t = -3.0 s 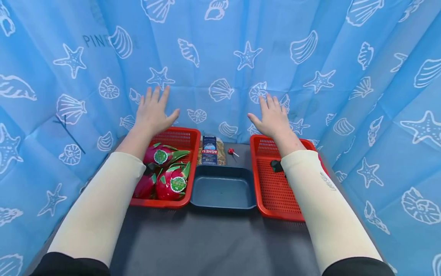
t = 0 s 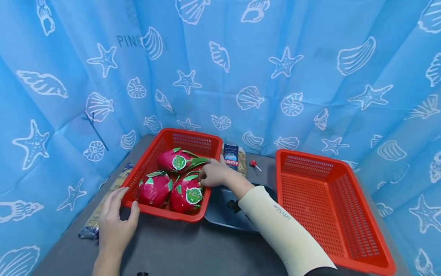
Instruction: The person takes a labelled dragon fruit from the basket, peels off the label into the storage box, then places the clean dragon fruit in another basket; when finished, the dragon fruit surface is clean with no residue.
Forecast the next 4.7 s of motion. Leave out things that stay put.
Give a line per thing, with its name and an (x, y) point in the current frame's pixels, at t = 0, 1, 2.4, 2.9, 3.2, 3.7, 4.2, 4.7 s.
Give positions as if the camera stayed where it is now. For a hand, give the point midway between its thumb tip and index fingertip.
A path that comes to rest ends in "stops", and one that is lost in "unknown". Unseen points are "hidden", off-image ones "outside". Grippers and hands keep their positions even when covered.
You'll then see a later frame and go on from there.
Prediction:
plump red dragon fruit: (187, 193) (186, 192) (178, 188) (196, 175) (214, 175) (233, 203) (245, 242) (235, 258)
round green and white label: (194, 195) (184, 196) (175, 183) (198, 168) (217, 168) (240, 197) (253, 239) (239, 253)
right hand: (204, 183) (201, 180) (201, 177) (226, 172) (244, 175) (267, 204) (279, 247) (266, 263)

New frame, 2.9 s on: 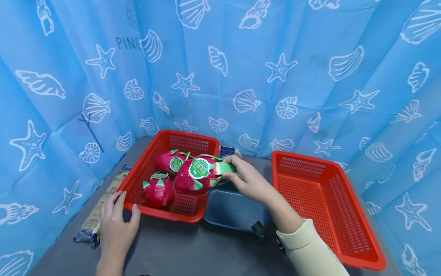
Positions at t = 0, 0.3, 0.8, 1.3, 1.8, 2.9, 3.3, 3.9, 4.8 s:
plump red dragon fruit: (197, 175) (215, 175) (234, 202) (245, 239) (235, 256) (230, 254) stops
round green and white label: (199, 168) (217, 168) (241, 196) (253, 236) (239, 252) (233, 244) stops
left hand: (134, 198) (132, 198) (131, 198) (129, 198) (129, 198) (133, 200) (159, 209) (205, 232) (229, 249)
right hand: (225, 172) (244, 174) (266, 202) (278, 243) (264, 260) (256, 255) stops

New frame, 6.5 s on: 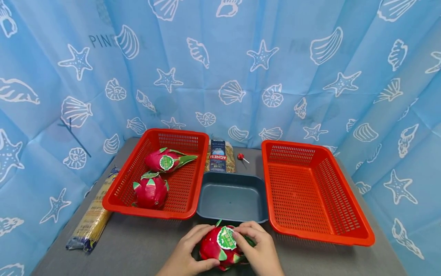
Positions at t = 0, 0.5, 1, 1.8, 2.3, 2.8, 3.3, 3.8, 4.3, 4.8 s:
round green and white label: (227, 238) (226, 237) (224, 218) (210, 180) (209, 180) (209, 188) (207, 203) (207, 207) stops
right hand: (235, 233) (235, 232) (234, 212) (222, 178) (219, 178) (218, 185) (216, 197) (216, 200) (215, 192) (234, 185)

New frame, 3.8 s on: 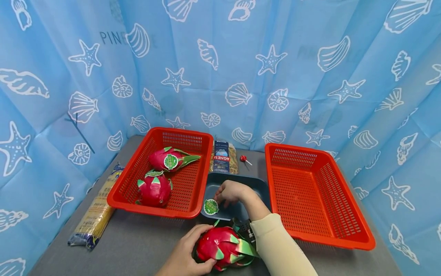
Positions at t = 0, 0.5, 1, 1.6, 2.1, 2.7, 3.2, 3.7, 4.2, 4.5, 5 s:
plump red dragon fruit: (221, 247) (221, 247) (222, 248) (223, 250) (224, 250) (223, 250) (224, 250) (226, 250) (242, 239) (266, 219) (303, 195)
left hand: (221, 242) (221, 241) (221, 241) (221, 244) (222, 242) (223, 244) (223, 245) (224, 250) (237, 234) (263, 215) (305, 192)
right hand: (220, 201) (220, 193) (241, 186) (278, 184) (309, 184) (352, 195) (368, 210) (362, 218) stops

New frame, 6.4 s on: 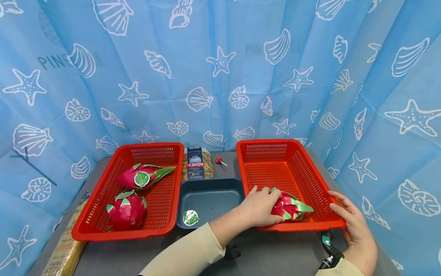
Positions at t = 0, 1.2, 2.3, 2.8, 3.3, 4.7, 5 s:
left hand: (286, 209) (256, 201) (71, 188) (86, 199) (94, 201) stops

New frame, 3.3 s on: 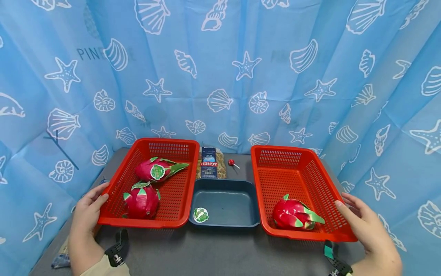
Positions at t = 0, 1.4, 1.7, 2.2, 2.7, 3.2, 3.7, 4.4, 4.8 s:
elongated pink dragon fruit with label: (156, 170) (156, 170) (156, 170) (156, 170) (156, 170) (155, 170) (155, 171) (159, 166) (155, 151)

